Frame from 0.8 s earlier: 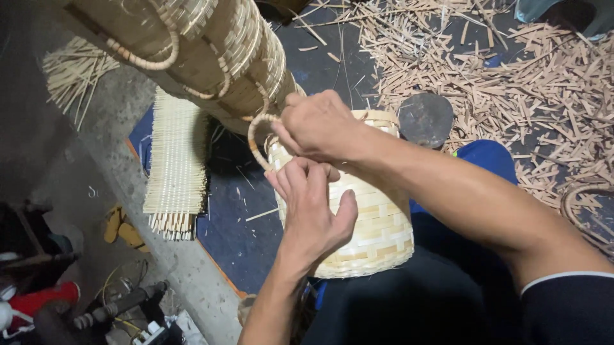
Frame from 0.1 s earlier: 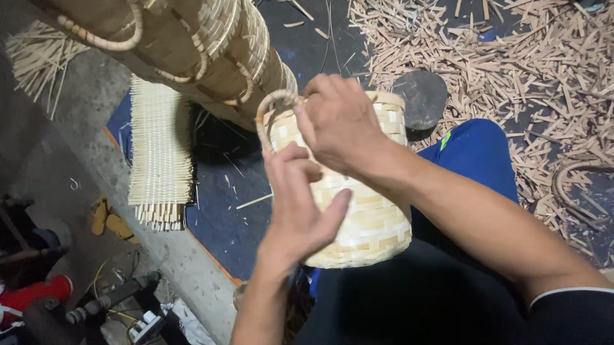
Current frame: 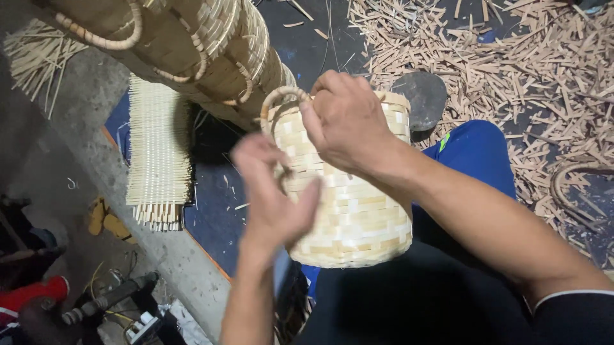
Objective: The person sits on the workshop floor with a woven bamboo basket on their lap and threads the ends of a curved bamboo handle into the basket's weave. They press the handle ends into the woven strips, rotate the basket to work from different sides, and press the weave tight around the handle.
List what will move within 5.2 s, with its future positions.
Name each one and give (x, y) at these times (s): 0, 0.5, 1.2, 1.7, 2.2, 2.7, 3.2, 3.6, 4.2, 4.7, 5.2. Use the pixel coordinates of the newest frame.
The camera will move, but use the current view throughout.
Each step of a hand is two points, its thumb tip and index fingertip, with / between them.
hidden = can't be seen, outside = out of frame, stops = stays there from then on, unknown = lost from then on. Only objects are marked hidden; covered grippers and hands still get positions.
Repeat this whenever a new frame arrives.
woven bamboo basket: (343, 182) (338, 188) (342, 186) (342, 185) (347, 176) (356, 176) (350, 172) (356, 182) (369, 188) (354, 184) (384, 170)
curved bamboo handle: (276, 93) (288, 109) (295, 108) (285, 107) (281, 105) (289, 99) (300, 95) (311, 102) (346, 119) (320, 123) (315, 165)
left hand: (312, 178)/(279, 151) (267, 102)/(295, 91) (275, 101)/(303, 100) (266, 100)/(297, 112) (373, 215)/(353, 187) (387, 217)/(368, 188) (373, 208)/(344, 181) (290, 107)/(313, 97) (337, 110)/(341, 103) (302, 111)/(308, 103) (308, 175)/(296, 148)
right hand: (301, 107)/(314, 113) (295, 118)/(313, 115) (300, 112)/(319, 118) (289, 116)/(310, 119) (303, 105)/(324, 105) (307, 113)/(329, 118) (329, 115)/(339, 118) (317, 114)/(349, 93) (345, 128)/(371, 134) (343, 124)/(365, 123) (374, 118)/(360, 76)

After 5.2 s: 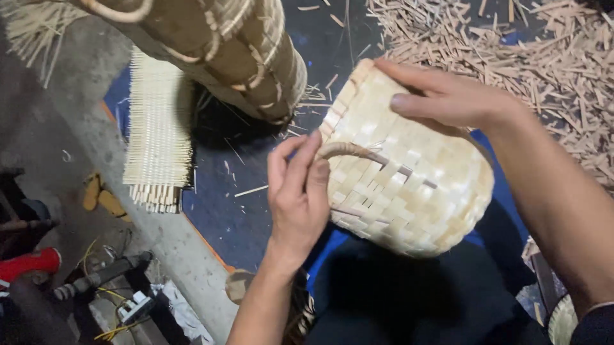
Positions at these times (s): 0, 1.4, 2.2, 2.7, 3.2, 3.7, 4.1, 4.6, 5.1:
woven bamboo basket: (401, 161) (427, 167) (429, 165) (423, 162) (420, 160) (416, 161) (415, 160) (418, 162) (418, 164)
curved bamboo handle: (331, 150) (370, 167) (373, 149) (340, 160) (340, 155) (337, 156) (336, 156) (337, 161) (340, 149)
left hand: (323, 161)/(312, 132) (393, 168)/(374, 151) (377, 185)/(365, 137) (374, 206)/(362, 177) (377, 201)/(364, 185) (380, 202)/(367, 188) (373, 198)/(365, 194) (373, 207)/(367, 198) (375, 197)/(369, 188)
right hand: (394, 106)/(381, 62) (449, 133)/(457, 101) (447, 119)/(455, 100) (448, 119)/(458, 99) (444, 119)/(453, 99) (441, 118)/(452, 97) (441, 119)/(446, 99) (443, 123)/(450, 100) (439, 116)/(441, 107)

